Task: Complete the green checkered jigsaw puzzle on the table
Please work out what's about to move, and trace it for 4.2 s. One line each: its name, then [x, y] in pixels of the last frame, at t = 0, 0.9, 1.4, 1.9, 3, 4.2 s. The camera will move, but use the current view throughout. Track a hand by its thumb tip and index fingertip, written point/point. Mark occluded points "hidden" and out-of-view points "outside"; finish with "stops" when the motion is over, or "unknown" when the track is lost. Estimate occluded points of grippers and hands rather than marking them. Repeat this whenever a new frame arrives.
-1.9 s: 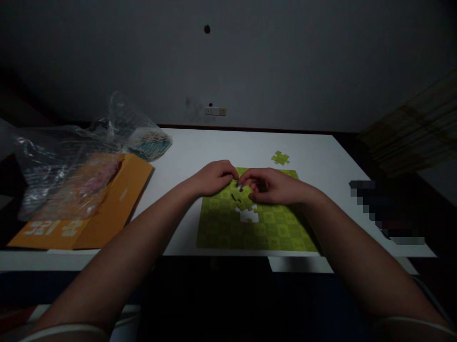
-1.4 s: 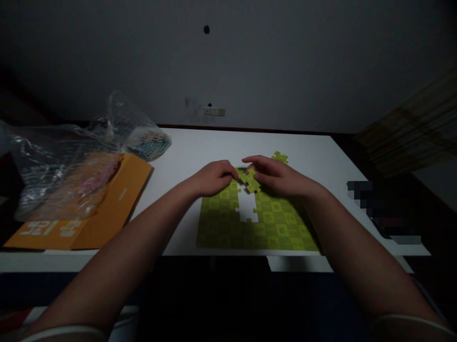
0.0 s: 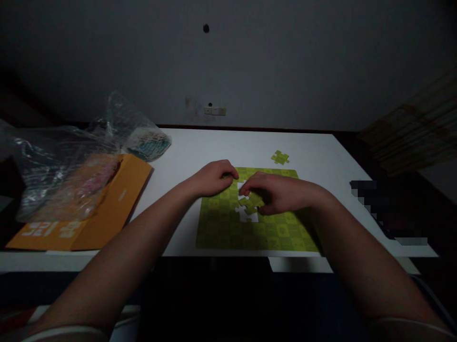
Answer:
green checkered jigsaw puzzle: [256, 206] [256, 206] [256, 206] [256, 206] [250, 185] [248, 184]
green puzzle piece: [251, 202] [247, 188] [246, 190] hidden hidden hidden
green puzzle piece: [280, 157] [280, 157] [280, 157] [278, 157] [268, 151] hidden
left hand: [230, 179]/[238, 180] [231, 181]/[239, 179] [237, 193]/[242, 183] [241, 193]/[243, 185] [240, 176]/[239, 162] [232, 171]/[236, 160]
right hand: [262, 211]/[242, 199] [257, 190]/[246, 180] [250, 200]/[245, 186] [268, 164]/[267, 158] [271, 152]/[272, 141] unknown

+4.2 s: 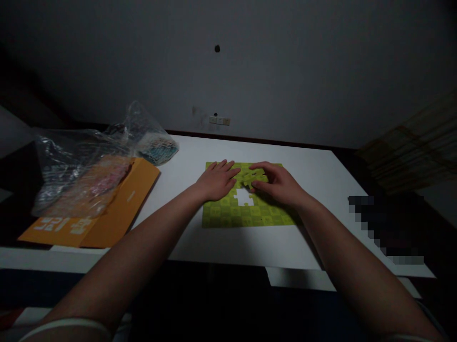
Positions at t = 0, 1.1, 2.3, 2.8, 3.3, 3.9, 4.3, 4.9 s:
green puzzle piece: hidden [253, 185] [244, 196] [245, 197] [243, 199] hidden hidden hidden
left hand: [236, 179]/[240, 169] [236, 180]/[240, 170] [235, 180]/[239, 170] [236, 180]/[239, 170] [235, 180]/[240, 170] [234, 179]/[238, 169] [229, 176]/[233, 165] [255, 203]/[251, 181]

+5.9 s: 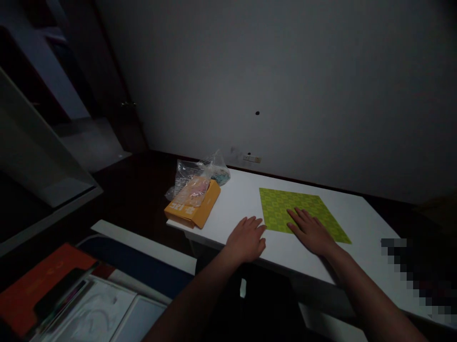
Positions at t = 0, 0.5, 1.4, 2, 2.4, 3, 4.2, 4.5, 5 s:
green checkered jigsaw puzzle: [297, 212] [296, 209] [288, 225] [290, 224] [295, 216] [306, 217] [323, 218] [323, 220] [327, 219]
dark smartphone with red case: [423, 276] [423, 276] [423, 276] [423, 276] [423, 276] [423, 276] [408, 260] stops
left hand: [266, 240]/[266, 227] [263, 238]/[265, 226] [273, 264]/[277, 241] [283, 263]/[284, 244] [350, 280]/[327, 252] [315, 227]/[304, 210] [340, 227]/[322, 210] [329, 231]/[322, 214] [334, 232]/[324, 215]
right hand: [289, 223]/[287, 211] [300, 222]/[295, 221] [290, 248]/[289, 229] [298, 253]/[293, 234] [331, 237]/[325, 225] [317, 238]/[319, 225] [414, 274]/[453, 271] [412, 275]/[456, 273] [410, 274]/[449, 273]

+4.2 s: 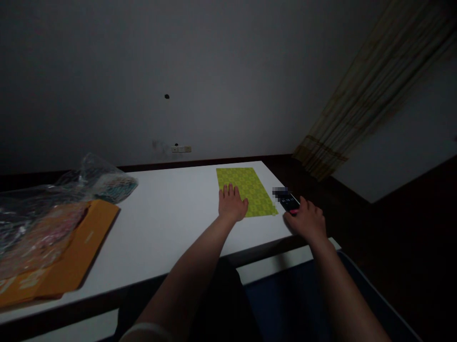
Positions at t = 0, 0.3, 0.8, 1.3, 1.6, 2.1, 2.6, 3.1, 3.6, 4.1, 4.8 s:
green checkered jigsaw puzzle: [243, 190] [244, 191] [246, 189] [246, 190] [244, 192] [217, 213] [213, 221] [214, 222] [212, 216] [209, 210] [210, 211]
dark smartphone with red case: [287, 199] [287, 199] [287, 199] [287, 200] [287, 200] [290, 208] stops
left hand: [247, 198]/[236, 187] [241, 205]/[236, 191] [243, 204]/[237, 191] [246, 204]/[239, 190] [242, 208]/[235, 194] [204, 251]/[205, 228] [190, 268]/[203, 254] [191, 267]/[202, 253] [203, 264]/[203, 245] [213, 258]/[210, 235] [226, 261]/[221, 233]
right hand: [288, 210]/[302, 198] [288, 211]/[303, 197] [287, 211]/[301, 199] [287, 211]/[296, 204] [288, 211]/[296, 204] [227, 251]/[222, 229] [221, 262]/[204, 255] [222, 262]/[203, 256] [216, 260]/[207, 245] [246, 240]/[243, 229] [235, 247]/[232, 224]

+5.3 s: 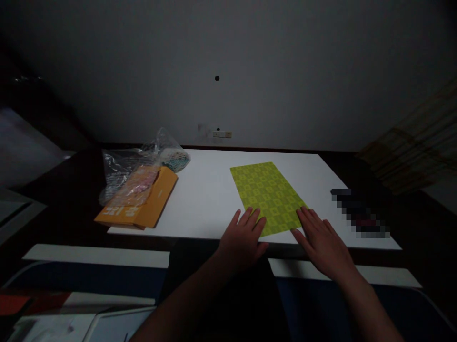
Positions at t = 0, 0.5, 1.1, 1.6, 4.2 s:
green checkered jigsaw puzzle: [266, 195] [271, 194] [280, 193] [294, 192] [317, 185]
dark smartphone with red case: [358, 213] [358, 213] [358, 213] [358, 213] [354, 199]
left hand: [270, 245]/[265, 219] [278, 240]/[271, 216] [278, 240]/[271, 216] [277, 240]/[271, 216] [320, 228]/[312, 206]
right hand: [293, 230]/[293, 210] [298, 228]/[302, 210] [303, 225]/[312, 211] [294, 223]/[295, 207] [350, 210]/[385, 203]

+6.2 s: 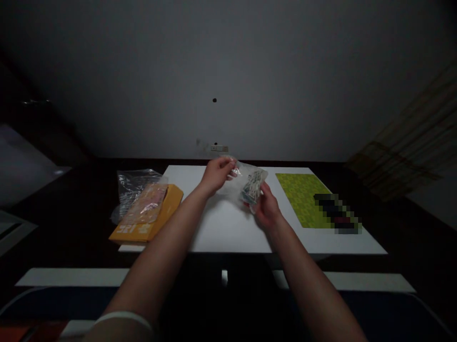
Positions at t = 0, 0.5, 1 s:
clear plastic bag of colorful puzzle pieces: [245, 183] [251, 196] [247, 191]
left hand: [234, 162]/[234, 164] [231, 194]/[230, 195] [231, 195]/[229, 190]
right hand: [259, 182]/[254, 179] [262, 184]/[259, 187] [262, 167]/[261, 173]

